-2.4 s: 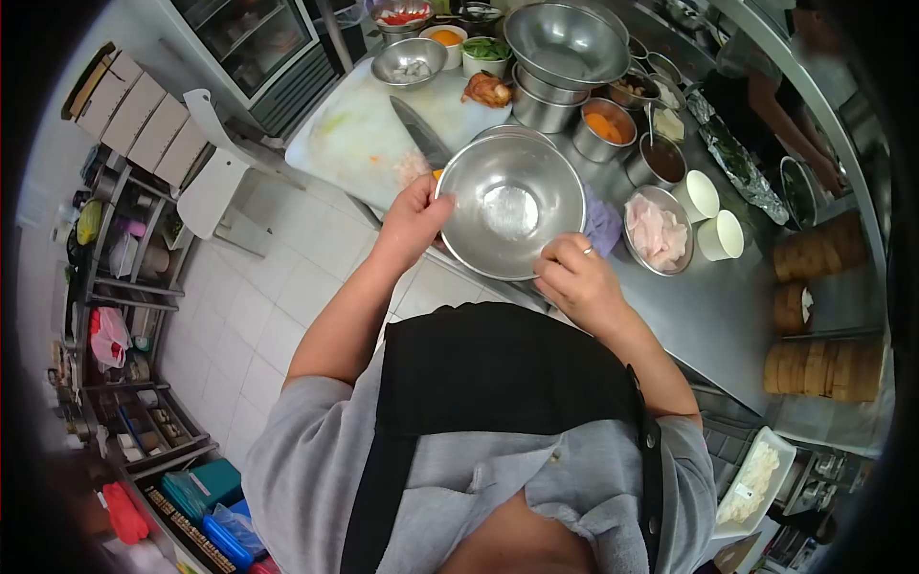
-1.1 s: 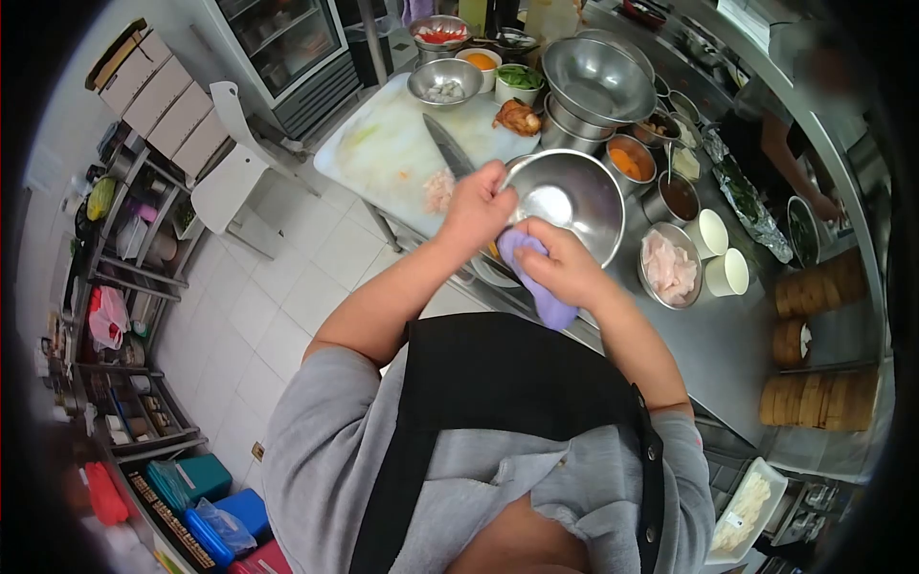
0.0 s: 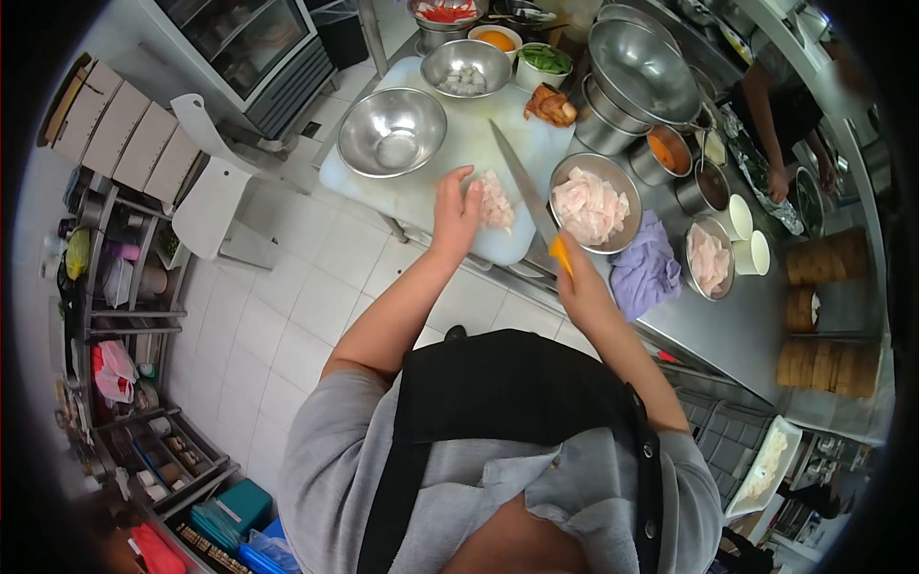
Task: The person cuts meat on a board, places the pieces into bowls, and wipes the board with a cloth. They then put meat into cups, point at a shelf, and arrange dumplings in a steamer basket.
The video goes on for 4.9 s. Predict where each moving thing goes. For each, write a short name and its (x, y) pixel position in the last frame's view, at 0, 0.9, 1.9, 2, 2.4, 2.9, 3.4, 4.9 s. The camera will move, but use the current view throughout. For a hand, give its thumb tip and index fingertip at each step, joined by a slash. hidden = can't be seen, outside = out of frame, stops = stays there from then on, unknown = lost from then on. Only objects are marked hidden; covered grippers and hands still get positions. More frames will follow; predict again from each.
orange-handled knife: (537, 211) (511, 256) (710, 209) (697, 210) (684, 214) (554, 238) (523, 246) (650, 255)
raw meat strip: hidden hidden hidden hidden (581, 172) (487, 207) (482, 204) hidden
left hand: (479, 186)/(468, 172) (493, 176)/(481, 161) (578, 201)/(579, 183) (573, 196)/(574, 177) (582, 168)/(571, 156) (464, 186)/(457, 173) (483, 218)/(486, 213) (601, 183)/(603, 169)
right hand: (561, 273)/(568, 230) (516, 302)/(522, 253) (678, 277)/(703, 234) (671, 282)/(692, 239) (663, 285)/(680, 243) (562, 280)/(564, 236) (547, 299)/(539, 253) (637, 303)/(661, 257)

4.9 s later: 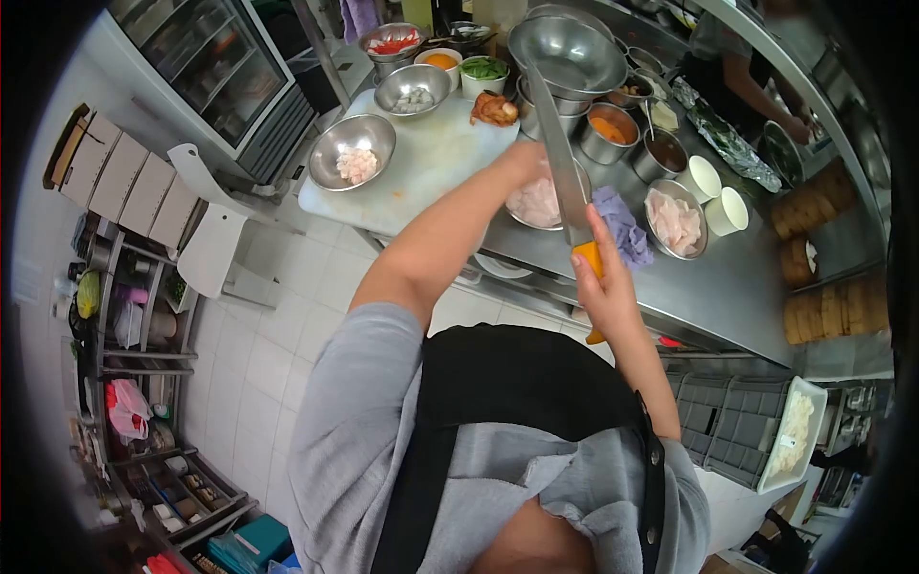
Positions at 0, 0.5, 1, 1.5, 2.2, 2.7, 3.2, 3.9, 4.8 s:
orange-handled knife: (570, 201) (560, 184) (554, 186) (520, 200) (496, 226) (490, 232) (493, 227) (518, 205) (506, 229)
left hand: (548, 169)/(549, 155) (552, 179)/(533, 164) (506, 147)/(491, 141) (444, 214)/(432, 198) (438, 226)/(447, 212) (438, 220)/(439, 211) (443, 218)/(442, 210) (457, 204)/(454, 191) (434, 214)/(428, 202)
right hand: (579, 257)/(592, 208) (564, 243)/(576, 193) (560, 249)/(574, 195) (535, 255)/(537, 208) (523, 274)/(515, 227) (530, 281)/(511, 242) (547, 270)/(517, 233) (538, 257)/(537, 207) (528, 285)/(524, 233)

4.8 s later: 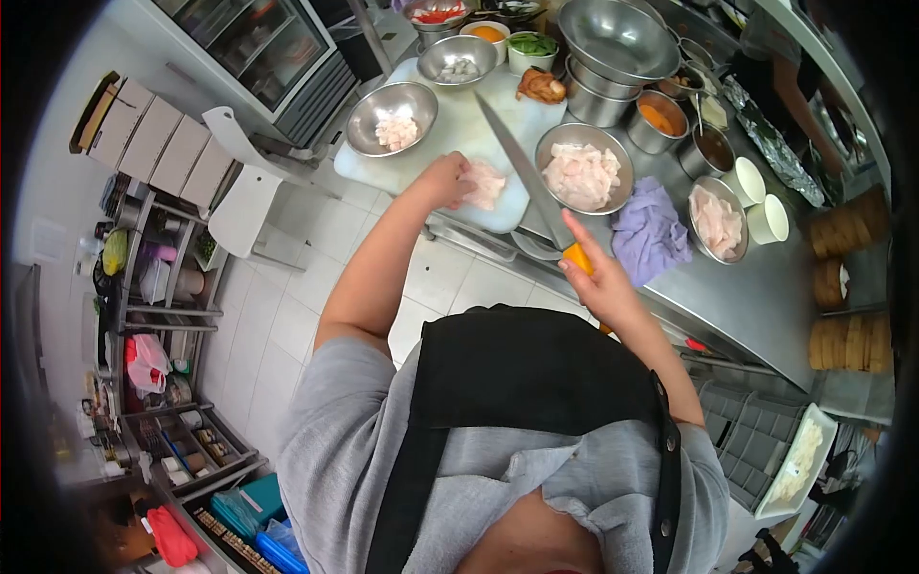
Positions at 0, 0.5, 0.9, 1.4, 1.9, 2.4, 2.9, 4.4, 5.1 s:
orange-handled knife: (547, 210) (522, 216) (499, 206) (526, 229) (548, 239) (550, 223) (539, 171) (516, 164) (500, 217)
left hand: (473, 187)/(468, 175) (462, 200)/(466, 192) (459, 202)/(465, 196) (459, 200)/(460, 196) (463, 199)/(465, 176) (500, 184)/(489, 162) (483, 190)/(476, 173) (469, 198)/(468, 186) (466, 200)/(458, 180)
right hand: (564, 269)/(565, 215) (568, 273)/(545, 229) (538, 253)/(515, 214) (573, 278)/(547, 234) (592, 293)/(575, 246) (563, 282)/(566, 231) (547, 246)/(560, 186) (513, 243)/(516, 186) (522, 261)/(524, 211)

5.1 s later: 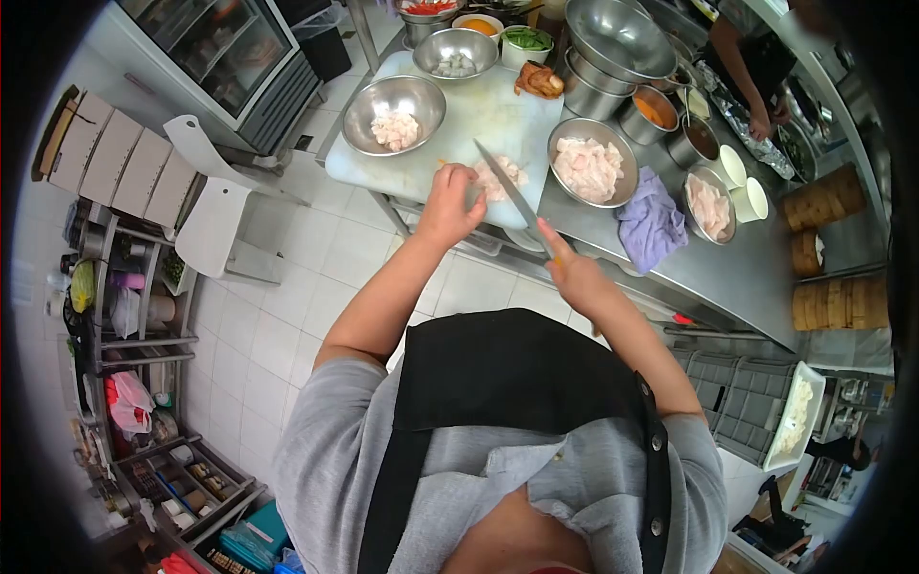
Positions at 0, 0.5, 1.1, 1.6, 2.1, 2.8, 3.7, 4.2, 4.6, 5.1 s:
orange-handled knife: (528, 215) (539, 217) (543, 222) (546, 194) (512, 206) (514, 211) (561, 214) (521, 227) (570, 211) (661, 176)
raw meat piece: (498, 178) (498, 178) (498, 178) (498, 178) (498, 178) (498, 178) (509, 178) (494, 173) (424, 82) hidden
left hand: (481, 199)/(474, 178) (472, 204)/(466, 180) (480, 172)/(469, 159) (420, 143)/(426, 148) (437, 145)/(441, 143) (430, 151)/(431, 141) (490, 148)/(479, 136) (506, 155)/(487, 136) (405, 62)/(399, 57) (483, 67)/(481, 61)
right hand: (553, 258)/(553, 208) (555, 255)/(551, 208) (553, 273)/(564, 221) (550, 256)/(565, 196) (528, 252)/(523, 207) (532, 253)/(525, 212) (571, 252)/(572, 212) (522, 249)/(522, 210) (602, 277)/(599, 216) (666, 246)/(678, 191)

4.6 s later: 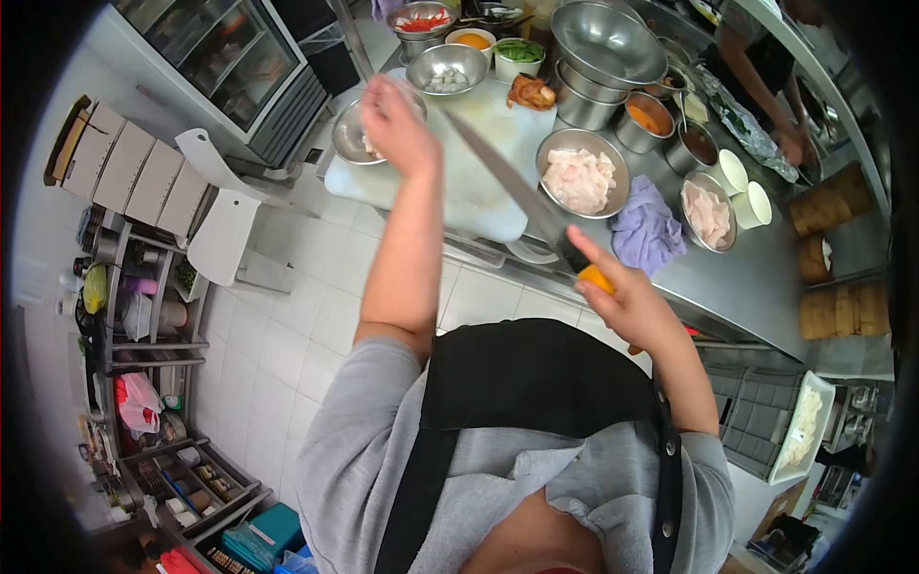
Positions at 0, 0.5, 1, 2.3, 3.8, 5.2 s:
orange-handled knife: (546, 222) (640, 183) (670, 190) (513, 202) (578, 194) (664, 215)
left hand: (385, 84)/(381, 78) (467, 82)/(466, 76) (573, 163)/(572, 156) (492, 197)/(492, 188) (482, 143)/(489, 135) (571, 154)/(575, 148)
right hand: (581, 288)/(574, 227) (647, 256)/(660, 197) (671, 261)/(685, 206) (545, 252)/(525, 209) (590, 250)/(593, 197) (664, 272)/(671, 238)

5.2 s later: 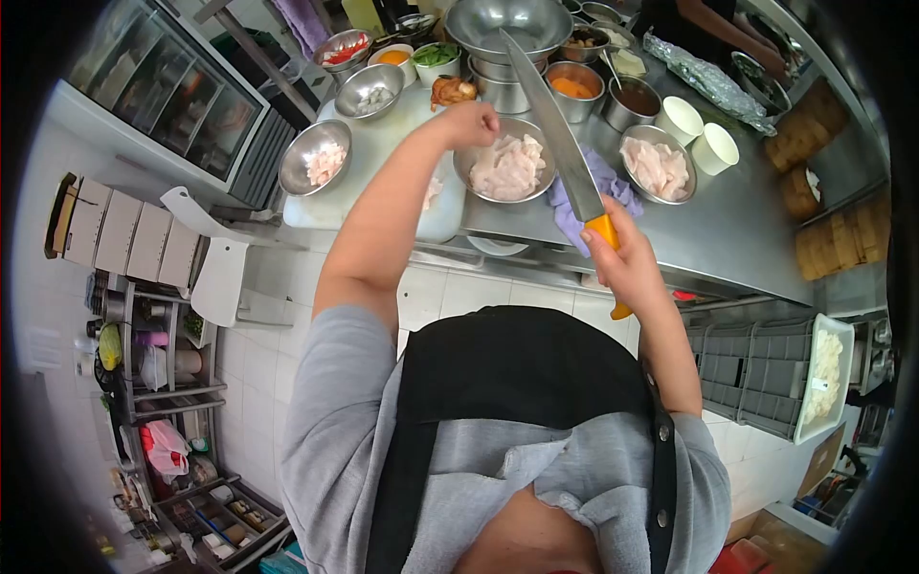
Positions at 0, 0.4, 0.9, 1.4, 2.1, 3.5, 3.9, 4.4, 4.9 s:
orange-handled knife: (574, 175) (525, 169) (482, 198) (446, 221) (438, 222) (580, 177) (585, 178) (579, 178) (554, 173)
raw meat slice: (432, 189) (432, 189) (432, 189) (427, 200) (419, 190) (413, 172) stops
left hand: (486, 140)/(491, 134) (461, 144)/(461, 136) (382, 172)/(384, 163) (417, 221)/(411, 209) (412, 214)/(408, 207) (469, 158)/(476, 148) (465, 168)/(472, 169) (516, 158)/(521, 153) (522, 160)/(527, 152)
right hand: (586, 234)/(592, 198) (540, 224)/(544, 190) (503, 251)/(508, 218) (473, 258)/(457, 216) (474, 257)/(446, 219) (588, 252)/(596, 199) (596, 247)/(603, 193) (594, 246)/(600, 189) (576, 239)/(579, 183)

